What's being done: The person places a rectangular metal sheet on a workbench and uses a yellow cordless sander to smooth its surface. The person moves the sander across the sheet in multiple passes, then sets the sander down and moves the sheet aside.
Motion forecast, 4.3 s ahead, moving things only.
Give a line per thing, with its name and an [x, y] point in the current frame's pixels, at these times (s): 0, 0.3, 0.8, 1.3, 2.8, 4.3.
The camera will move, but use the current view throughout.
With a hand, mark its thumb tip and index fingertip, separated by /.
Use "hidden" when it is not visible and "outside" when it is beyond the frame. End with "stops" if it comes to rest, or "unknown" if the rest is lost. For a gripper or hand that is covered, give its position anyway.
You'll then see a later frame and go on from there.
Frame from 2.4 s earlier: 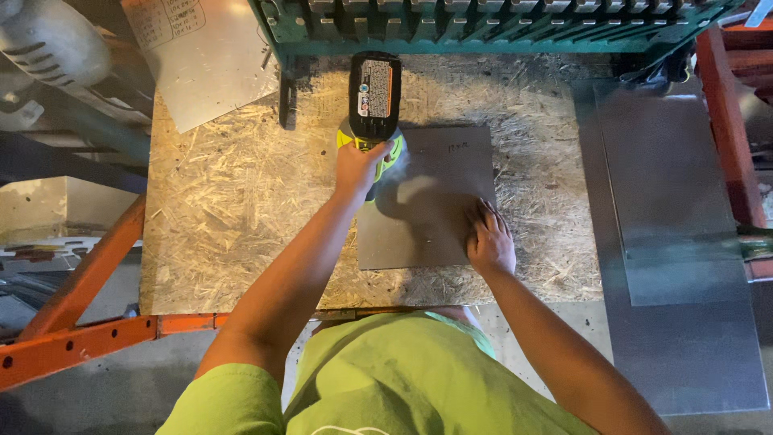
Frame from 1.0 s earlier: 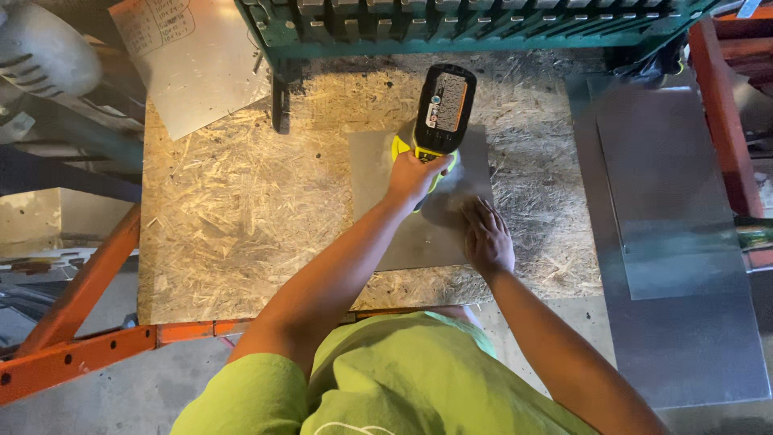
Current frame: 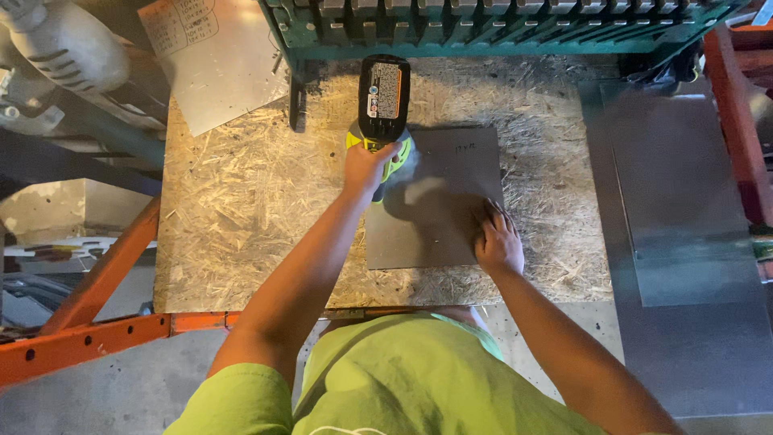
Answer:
yellow cordless sander: [382, 128] [379, 144] [378, 168] [377, 190] [405, 255] [478, 197]
left hand: [401, 146]/[393, 157] [404, 162]/[396, 175] [400, 190]/[392, 199] [394, 216]/[386, 221] [423, 293]/[414, 287] [500, 224]/[488, 230]
right hand: [480, 237]/[475, 213] [478, 236]/[475, 212] [479, 231]/[472, 206] [481, 229]/[473, 207] [480, 235]/[475, 211] [489, 257]/[496, 238]

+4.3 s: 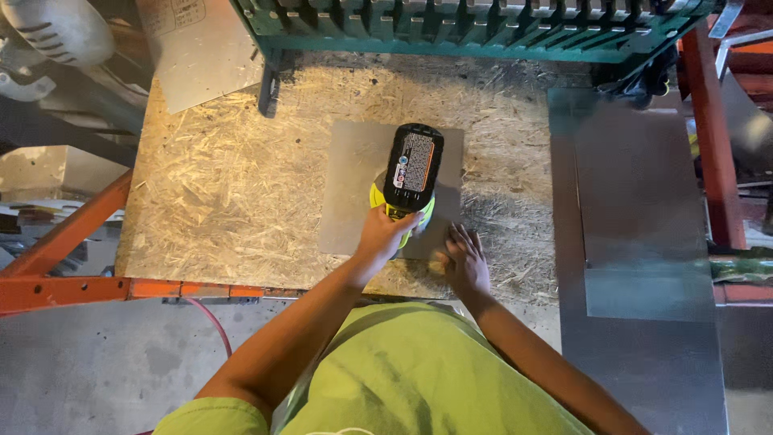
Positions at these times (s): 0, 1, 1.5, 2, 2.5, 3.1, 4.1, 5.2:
yellow cordless sander: [407, 187] [429, 140] [385, 127] [351, 123] [350, 176] [376, 205] [395, 198] [374, 194]
left hand: [425, 215]/[416, 221] [451, 165]/[443, 175] [405, 146]/[398, 158] [375, 144]/[368, 150] [370, 199]/[364, 202] [393, 234]/[385, 237] [424, 238]/[414, 233] [359, 137]/[377, 147]
right hand: [435, 253]/[445, 235] [440, 251]/[448, 232] [445, 256]/[447, 231] [456, 259]/[447, 232] [419, 238]/[413, 230] [373, 171]/[412, 175] [377, 272]/[387, 248] [362, 247]/[371, 259]

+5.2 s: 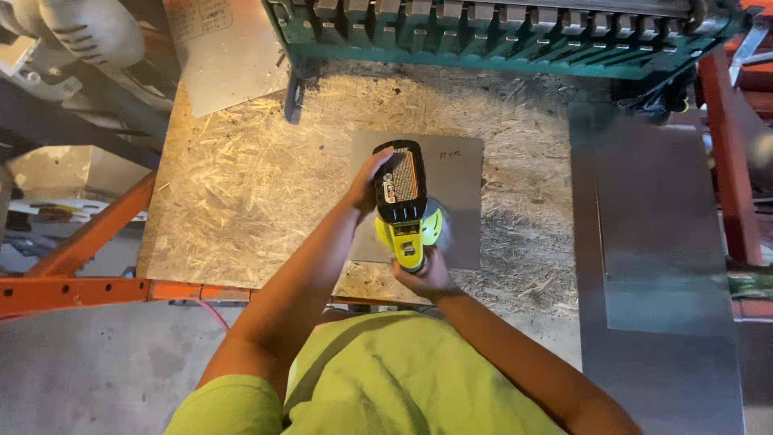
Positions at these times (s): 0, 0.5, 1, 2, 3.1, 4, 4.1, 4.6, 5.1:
yellow cordless sander: [406, 205] [410, 219] [420, 218] [406, 182] [451, 141] [444, 192] [439, 200] [435, 236] [482, 243]
left hand: [394, 149]/[408, 159] [410, 166]/[418, 162] [382, 179]/[393, 163] [365, 260]/[355, 207] stops
right hand: [393, 258]/[402, 269] [401, 254]/[416, 236] [404, 247]/[409, 254] [394, 207]/[403, 217] [437, 153]/[444, 162] [433, 213]/[441, 222] [429, 222]/[436, 232] [426, 265]/[433, 275] [474, 279]/[479, 293]

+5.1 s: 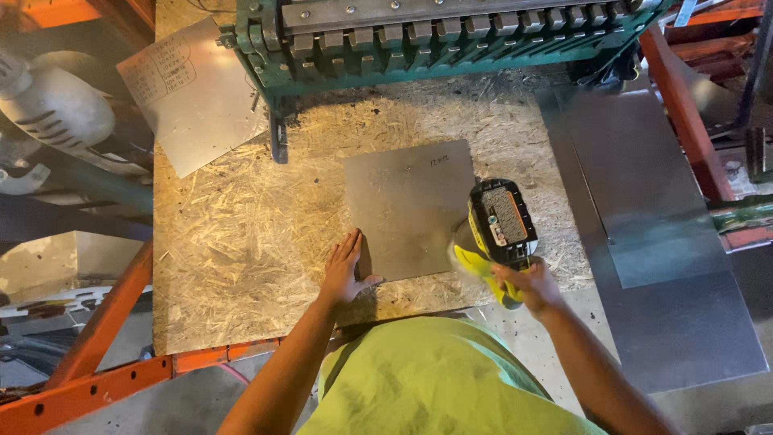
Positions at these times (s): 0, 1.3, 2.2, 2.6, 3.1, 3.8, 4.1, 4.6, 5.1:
yellow cordless sander: [496, 239] [464, 140] [441, 209] [429, 237] [388, 245] [373, 240] [368, 220] [356, 190] [358, 159]
left hand: [382, 281]/[361, 234] [383, 282]/[363, 236] [383, 283]/[361, 235] [379, 268]/[348, 229] [372, 209]/[377, 201] [342, 197]/[350, 192] [336, 174]/[342, 167] [371, 283]/[367, 275] [383, 312]/[382, 279]
right hand: [498, 274]/[505, 286] [455, 150]/[460, 159] [441, 235]/[447, 239] [434, 266]/[441, 276] [400, 284]/[408, 291] [379, 279]/[385, 281] [380, 257]/[388, 264] [363, 223]/[374, 233] [362, 187]/[369, 189]

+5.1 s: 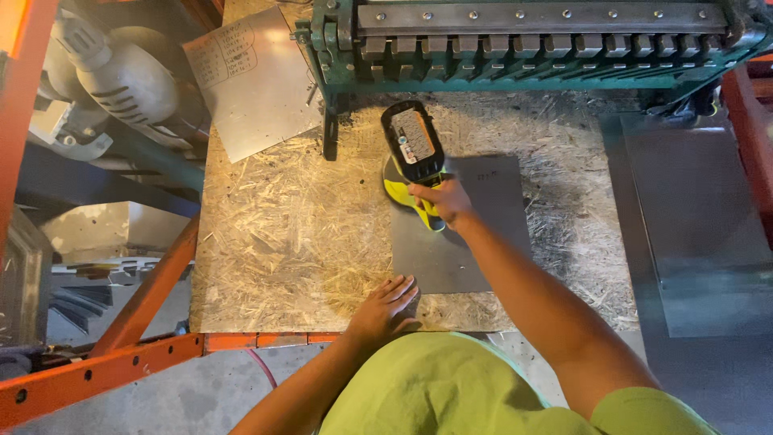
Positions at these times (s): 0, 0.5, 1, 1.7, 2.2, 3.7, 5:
yellow cordless sander: [413, 166] [459, 166] [469, 212] [500, 258] [511, 216] [541, 238] [482, 239]
left hand: [416, 322]/[420, 289] [416, 319]/[420, 290] [414, 307]/[419, 289] [414, 307]/[419, 290] [413, 305]/[420, 291] [419, 312]/[416, 285] [406, 303]/[418, 280]
right hand: [413, 194]/[420, 197] [453, 191]/[459, 185] [463, 239]/[469, 242] [495, 283]/[498, 292] [502, 238]/[507, 246] [536, 265]/[539, 281] [477, 265]/[485, 271]

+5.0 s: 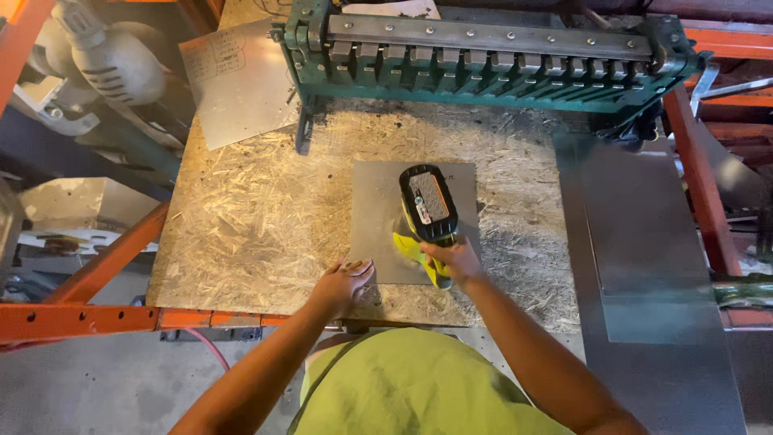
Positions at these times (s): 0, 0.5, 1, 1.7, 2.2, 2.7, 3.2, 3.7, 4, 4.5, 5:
yellow cordless sander: [426, 224] [423, 206] [418, 210] [418, 206] [409, 212] [303, 236] [191, 237] [185, 231] [190, 232] [193, 239] [193, 239]
left hand: [359, 290]/[374, 269] [375, 251]/[370, 244] [430, 176]/[411, 157] [435, 169]/[418, 152] [421, 169]/[401, 151] [289, 192]/[273, 173] [164, 196]/[151, 181] [158, 187]/[152, 173] [157, 194]/[142, 178] [326, 237]/[322, 217] [365, 257]/[350, 239]
right hand: [420, 247]/[428, 254] [416, 227]/[421, 230] [413, 231]/[413, 232] [414, 242]/[406, 222] [404, 252]/[400, 230] [311, 284]/[300, 271] [171, 274]/[171, 260] [162, 263]/[169, 254] [216, 261]/[226, 250] [455, 240]/[471, 226] [457, 256]/[480, 235]

